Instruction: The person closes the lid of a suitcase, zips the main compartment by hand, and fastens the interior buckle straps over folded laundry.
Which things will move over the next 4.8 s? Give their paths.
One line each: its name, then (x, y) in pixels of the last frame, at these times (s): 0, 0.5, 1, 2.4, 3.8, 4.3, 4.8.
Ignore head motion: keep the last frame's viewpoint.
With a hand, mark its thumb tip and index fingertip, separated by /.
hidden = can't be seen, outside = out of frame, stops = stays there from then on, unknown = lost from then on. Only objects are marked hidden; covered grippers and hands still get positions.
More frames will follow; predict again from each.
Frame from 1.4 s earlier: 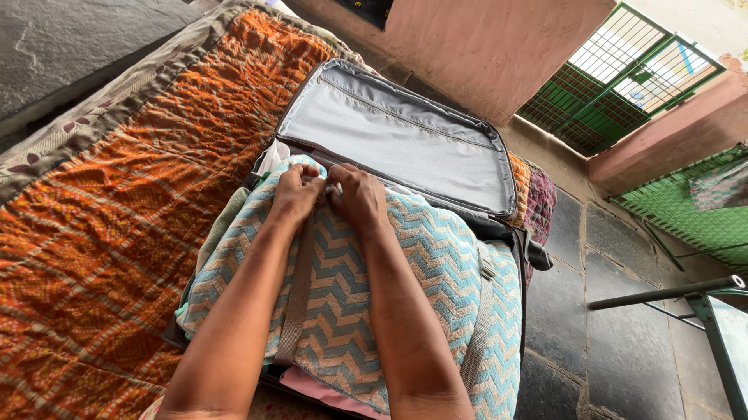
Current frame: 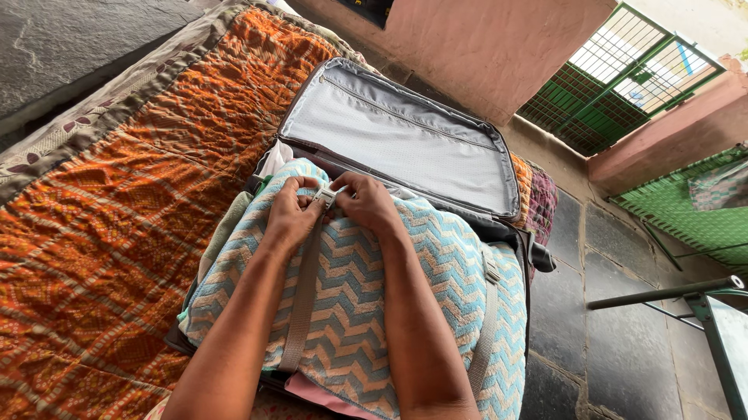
long grey buckle strap: (305, 286) (305, 290) (307, 290) (295, 291) (262, 393) stops
long grey buckle strap: (486, 327) (486, 327) (486, 327) (486, 327) (452, 344) (458, 349) (451, 350)
short grey strap with buckle clip: (331, 192) (329, 191) (330, 186) (352, 161) stops
left hand: (325, 202)/(316, 183) (327, 203)/(318, 181) (330, 211)/(317, 182) (310, 206)/(304, 182) (478, 258)/(466, 242) (492, 264)/(489, 244) (482, 259)/(490, 250)
right hand: (342, 194)/(333, 189) (329, 191)/(331, 187) (334, 201)/(335, 176) (357, 240)/(363, 224) (489, 271)/(490, 263) (511, 269)/(503, 259) (501, 255)/(489, 248)

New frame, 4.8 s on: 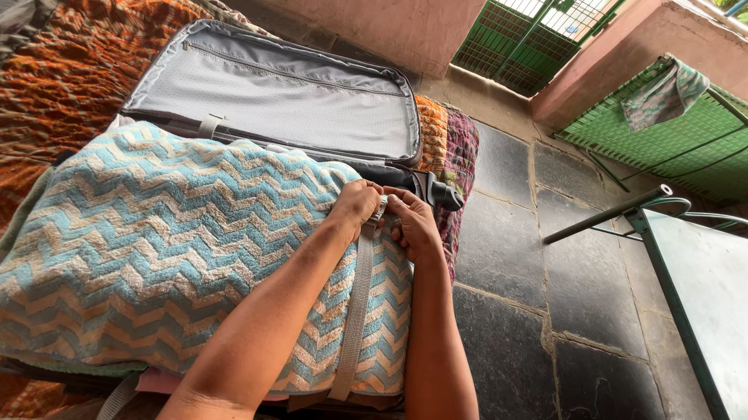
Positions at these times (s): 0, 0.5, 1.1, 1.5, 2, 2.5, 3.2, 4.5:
long grey buckle strap: (358, 307) (356, 310) (364, 305) (363, 306) (356, 308) (362, 300) (330, 407) (330, 407)
short grey strap with buckle clip: (382, 203) (381, 203) (389, 200) (392, 199) (396, 181) (396, 160) stops
blue and beige chevron towel: (199, 257) (199, 257) (199, 257) (199, 257) (199, 257) (199, 257) (199, 257) (238, 278)
left hand: (375, 205)/(384, 194) (380, 205)/(375, 187) (385, 200)/(374, 185) (385, 203)/(378, 191) (383, 212)/(383, 194) (382, 213)/(385, 192) outside/(324, 407) (55, 339)/(43, 333)
right hand: (391, 196)/(382, 192) (384, 193)/(385, 188) (389, 192)/(392, 186) (391, 193)/(398, 186) (408, 166)/(409, 162) (422, 226)/(423, 212) (420, 305)/(417, 293) (402, 400)/(410, 354)

